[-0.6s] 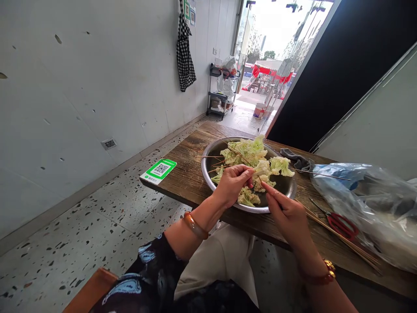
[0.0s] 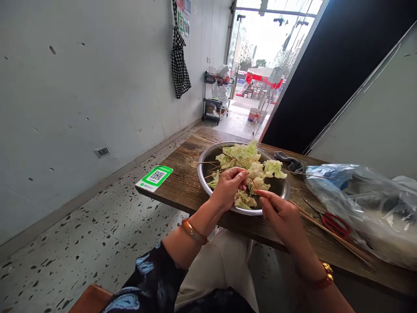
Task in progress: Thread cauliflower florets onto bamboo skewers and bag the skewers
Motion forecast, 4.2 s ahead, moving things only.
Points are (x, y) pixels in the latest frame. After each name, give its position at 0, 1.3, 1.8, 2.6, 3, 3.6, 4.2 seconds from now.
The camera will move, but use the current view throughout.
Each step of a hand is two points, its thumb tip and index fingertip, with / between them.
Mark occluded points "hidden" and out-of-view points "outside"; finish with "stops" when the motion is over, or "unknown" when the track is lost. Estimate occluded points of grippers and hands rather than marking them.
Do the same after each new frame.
bamboo skewer with cauliflower: (255, 189) (265, 181) (264, 182) (253, 186) stops
cauliflower floret: (252, 180) (267, 177) (266, 177) (256, 182) stops
cauliflower floret: hidden hidden (248, 189) (240, 164) (239, 162) (237, 163) (239, 167)
left hand: (250, 172)/(249, 177) (250, 191)/(252, 192) (244, 198)/(246, 200) (243, 160)/(240, 158) (245, 165)/(240, 159) (241, 164)/(237, 161) (244, 169)/(240, 166)
right hand: (260, 198)/(253, 193) (269, 187)/(259, 186) (268, 188)/(259, 186) (256, 195)/(248, 193) stops

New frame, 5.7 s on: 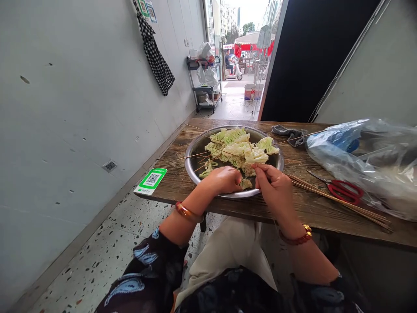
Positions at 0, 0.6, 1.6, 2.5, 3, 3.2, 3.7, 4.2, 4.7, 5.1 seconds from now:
bamboo skewer with cauliflower: (253, 163) (253, 162) (241, 171) (243, 171) (244, 171) (244, 169) (240, 170) (242, 168) (248, 167) (253, 165)
cauliflower floret: (256, 160) (257, 160) (244, 168) (246, 168) hidden hidden hidden hidden hidden hidden
cauliflower floret: (255, 154) (255, 154) (241, 163) (242, 164) hidden hidden hidden hidden hidden hidden
cauliflower floret: (245, 183) (237, 168) (218, 151) (221, 153) (226, 157) (230, 159) (229, 159) (235, 157) (242, 158) (249, 156)
left hand: (241, 190)/(237, 188) (240, 171)/(239, 171) (222, 151)/(218, 148) (227, 155)/(224, 151) (230, 162)/(231, 157) (237, 164)/(236, 159) (238, 158)/(234, 159) (240, 149)/(232, 154) (247, 152)/(235, 156) (251, 151)/(245, 154)
right hand: (257, 169)/(251, 168) (258, 169)/(251, 169) (245, 179)/(239, 176) (247, 178)/(240, 177) (247, 178)/(241, 179) (248, 176)/(242, 177) (244, 178)/(240, 177) (247, 176)/(240, 176) (250, 175)/(243, 179) (257, 172)/(249, 176)

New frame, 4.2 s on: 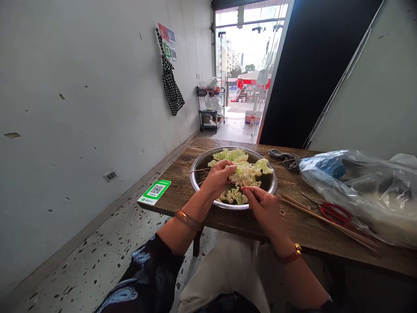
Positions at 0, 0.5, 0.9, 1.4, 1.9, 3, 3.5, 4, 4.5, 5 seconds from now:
bamboo skewer with cauliflower: (242, 184) (247, 184) (252, 182) (256, 181) (254, 181) (257, 182) (252, 186) (245, 188) stops
cauliflower floret: (237, 174) (243, 175) (249, 173) (254, 173) (253, 173) hidden hidden hidden hidden hidden
cauliflower floret: hidden hidden hidden hidden hidden (240, 174) (230, 171) (225, 169) stops
left hand: (241, 167)/(234, 171) (247, 170)/(237, 173) (250, 169)/(245, 172) (242, 199)/(250, 201) (239, 200)/(241, 202) (242, 173)/(241, 171) (232, 163)/(228, 166) (227, 161)/(224, 164) (227, 163)/(225, 165) (227, 165)/(226, 166)
right hand: (246, 191)/(240, 191) (249, 190)/(243, 194) (255, 188)/(248, 191) (263, 187)/(255, 188) (260, 187)/(253, 189) (262, 185)/(256, 188) (257, 191)/(251, 194) (249, 194)/(248, 203) (248, 194)/(250, 205) (251, 194)/(253, 205)

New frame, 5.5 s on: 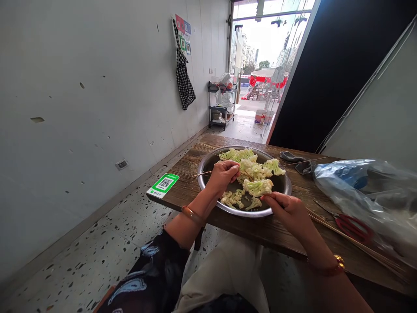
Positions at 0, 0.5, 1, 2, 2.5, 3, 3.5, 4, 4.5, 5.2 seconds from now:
bamboo skewer with cauliflower: (259, 193) (266, 196) (265, 195) (255, 187) (252, 188) (251, 187) (263, 180) (264, 184) stops
cauliflower floret: (238, 170) (243, 174) (244, 174) (248, 174) (246, 174) (248, 174) (263, 168) (265, 172) (262, 172) hidden
left hand: (241, 167)/(240, 169) (245, 174)/(245, 175) (247, 175)/(246, 177) (248, 167)/(249, 173) (246, 168)/(245, 172) (251, 170)/(247, 174) (252, 174)/(251, 181) (244, 206)/(247, 209) (245, 208)/(244, 211) (250, 192)/(254, 191)
right hand: (264, 198)/(261, 204) (272, 202)/(268, 205) (272, 201)/(268, 207) (260, 194)/(255, 196) (255, 196)/(250, 196) (253, 193)/(250, 200) (265, 190)/(261, 189) (269, 192)/(262, 192) stops

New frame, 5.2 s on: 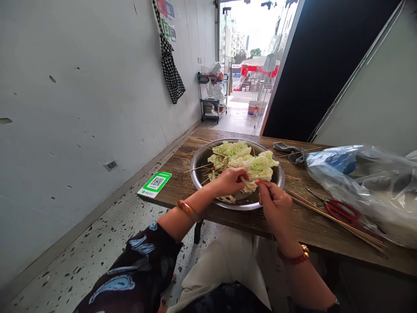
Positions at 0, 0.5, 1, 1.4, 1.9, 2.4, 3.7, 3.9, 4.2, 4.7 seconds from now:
bamboo skewer with cauliflower: (257, 177) (259, 178) (255, 178) (255, 179) (256, 180) (247, 184) (248, 186) (248, 186) (248, 184) (253, 176)
cauliflower floret: (248, 180) (243, 164) (239, 163) (237, 163) (228, 159) (224, 158) (229, 162) (230, 163) (233, 164) (236, 160)
left hand: (244, 185)/(248, 184) (243, 166)/(237, 164) (240, 162)/(237, 164) (243, 167)/(243, 154) (237, 160)/(233, 152) (232, 158)/(226, 155) (236, 162)/(231, 162) (238, 164)/(234, 163) (241, 165)/(236, 165) (250, 170)/(247, 155)
right hand: (261, 185)/(255, 184) (264, 185)/(257, 183) (259, 186)/(253, 185) (259, 187)/(253, 186) (263, 188)/(255, 187) (253, 191)/(248, 194) (254, 192)/(251, 200) (254, 192)/(251, 199) (254, 190)/(250, 196) (256, 184)/(250, 189)

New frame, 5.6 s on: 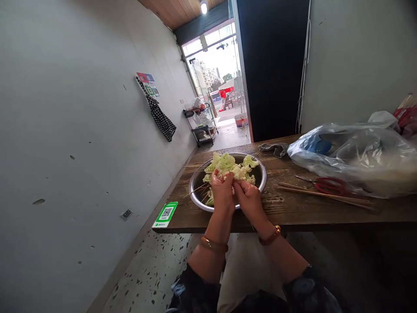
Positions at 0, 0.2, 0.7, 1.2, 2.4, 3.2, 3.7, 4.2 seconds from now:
bamboo skewer with cauliflower: (235, 179) (236, 178) (234, 180) (236, 179) (232, 181) (232, 180) (231, 182) (244, 176)
cauliflower floret: (222, 172) (224, 171) (221, 164) (224, 166) (218, 161) (219, 161) (222, 163) (239, 164)
left hand: (233, 171)/(220, 168) (236, 170)/(224, 167) (229, 163)/(220, 161) (235, 167)/(224, 163) (225, 157)/(218, 156) (224, 161)/(223, 161) (223, 161)/(223, 161) (230, 181)/(232, 184)
right hand: (234, 184)/(228, 187) (236, 183)/(229, 186) (236, 184)/(229, 188) (238, 184)/(231, 189) (238, 185)/(231, 190) (237, 187)/(231, 190) (236, 188)/(230, 191) (249, 179)/(245, 182)

